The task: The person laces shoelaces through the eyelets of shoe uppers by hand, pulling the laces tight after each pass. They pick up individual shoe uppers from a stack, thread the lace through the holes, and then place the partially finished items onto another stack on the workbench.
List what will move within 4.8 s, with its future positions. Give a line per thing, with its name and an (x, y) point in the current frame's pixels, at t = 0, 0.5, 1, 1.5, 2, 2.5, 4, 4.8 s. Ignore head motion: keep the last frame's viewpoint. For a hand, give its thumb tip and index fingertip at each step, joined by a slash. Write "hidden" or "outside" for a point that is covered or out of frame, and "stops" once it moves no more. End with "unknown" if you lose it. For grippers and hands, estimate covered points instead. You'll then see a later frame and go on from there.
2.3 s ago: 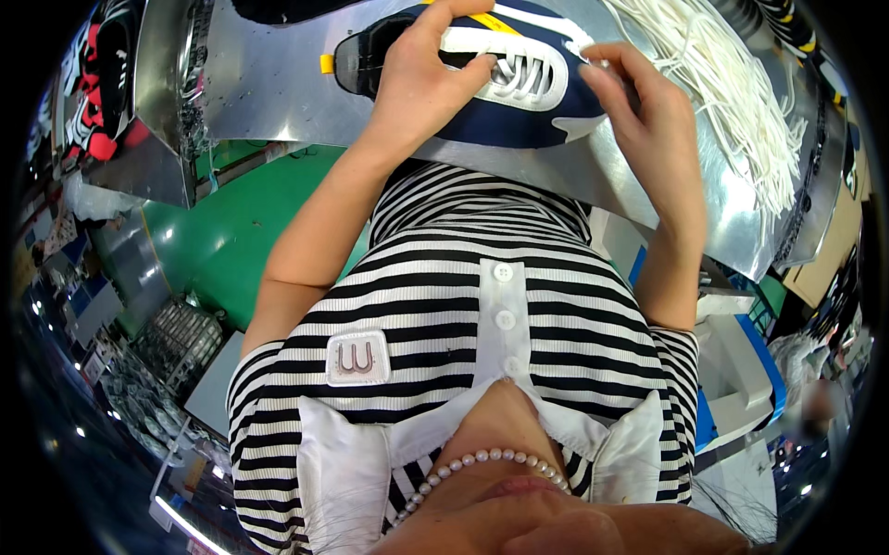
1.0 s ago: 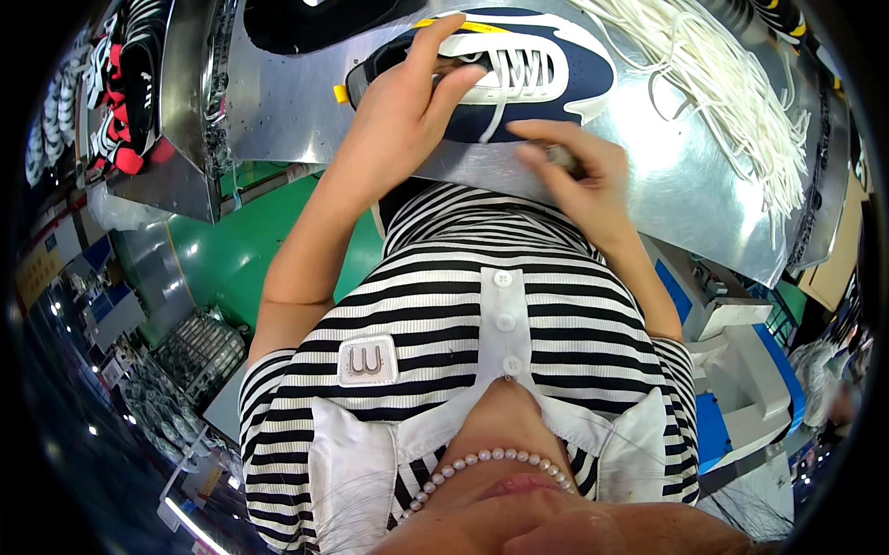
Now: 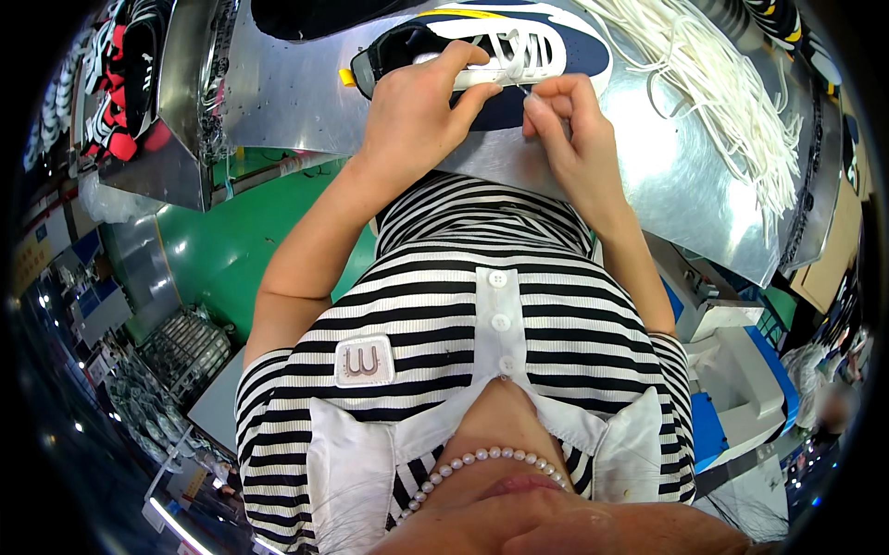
navy and white shoe upper with yellow heel tab: (483, 62) (488, 66) (490, 92) (462, 75) (509, 83) (494, 93) outside outside
white shoelace: (520, 61) (518, 65) (531, 89) (502, 69) (552, 67) (532, 78) hidden outside
small metal lacing tool: hidden hidden (583, 58) (535, 46) hidden hidden hidden hidden
short stack of nested shoe uppers: (326, 15) (326, 15) (326, 15) (326, 15) (326, 15) (326, 15) (326, 15) outside
left hand: (489, 89)/(478, 66) (502, 117)/(507, 89) (495, 135)/(477, 118) (480, 95)/(461, 74) (506, 86)/(494, 73) (440, 130)/(428, 90) outside outside
right hand: (528, 101)/(537, 94) (508, 93)/(518, 94) (570, 54)/(577, 45) (523, 54)/(531, 40) (543, 44)/(551, 45) (544, 65)/(545, 63) (642, 40)/(645, 21) (681, 99)/(684, 87)

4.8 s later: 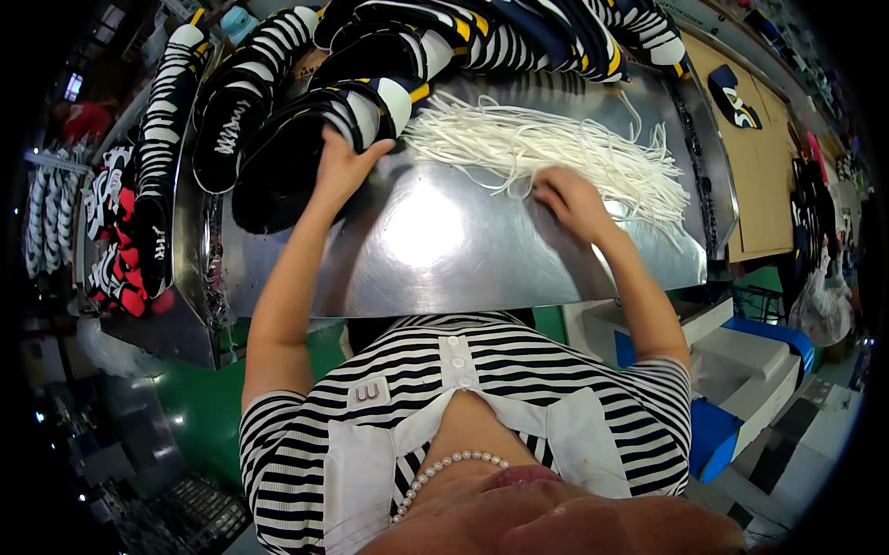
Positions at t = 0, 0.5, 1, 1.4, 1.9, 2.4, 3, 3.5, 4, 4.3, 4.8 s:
short stack of nested shoe uppers: (322, 146) (308, 138) (315, 128) (315, 128) (315, 128) (315, 131) (364, 95) (403, 89) (392, 71) stops
long stack of nested shoe uppers: (486, 39) (486, 39) (486, 39) (486, 39) (486, 39) (486, 39) (513, 32) (541, 31) (549, 24) stops
left hand: (378, 141)/(329, 119) (309, 134)/(296, 123) (362, 197)/(341, 180) (421, 253)/(405, 235) (387, 240)/(376, 225) (356, 104)/(356, 111) (437, 64)/(430, 58) (478, 78)/(458, 64) (392, 281)/(392, 284) (401, 452)/(402, 449) (391, 418)/(396, 401)
right hand: (540, 194)/(541, 183) (645, 251)/(647, 242) (635, 281)/(642, 274) (643, 303)/(642, 291) (610, 308)/(610, 300) (356, 114)/(379, 78) (593, 35)/(597, 31) (625, 52)/(633, 39) (578, 208)/(550, 216) (594, 310)/(587, 309) (512, 342)/(509, 336)

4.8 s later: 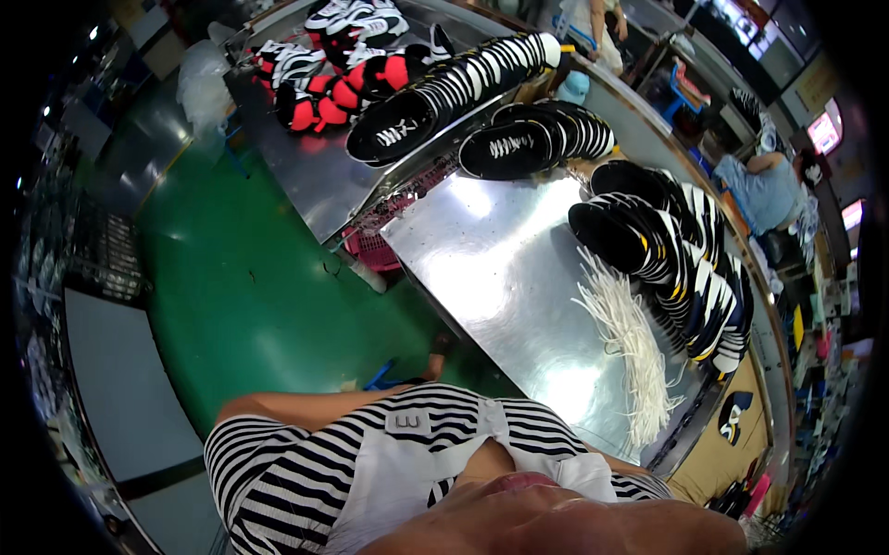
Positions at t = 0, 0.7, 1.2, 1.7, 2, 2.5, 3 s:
left hand: (423, 394)/(431, 387) (478, 464)/(482, 449) (480, 452)/(481, 443) (457, 429)/(462, 419) (418, 389)/(418, 386) (351, 378)/(348, 376) (375, 365)/(374, 358)
right hand: (525, 419)/(523, 415) (496, 463)/(497, 451) (490, 448)/(487, 443) (470, 434)/(466, 420) (519, 408)/(528, 396) unknown

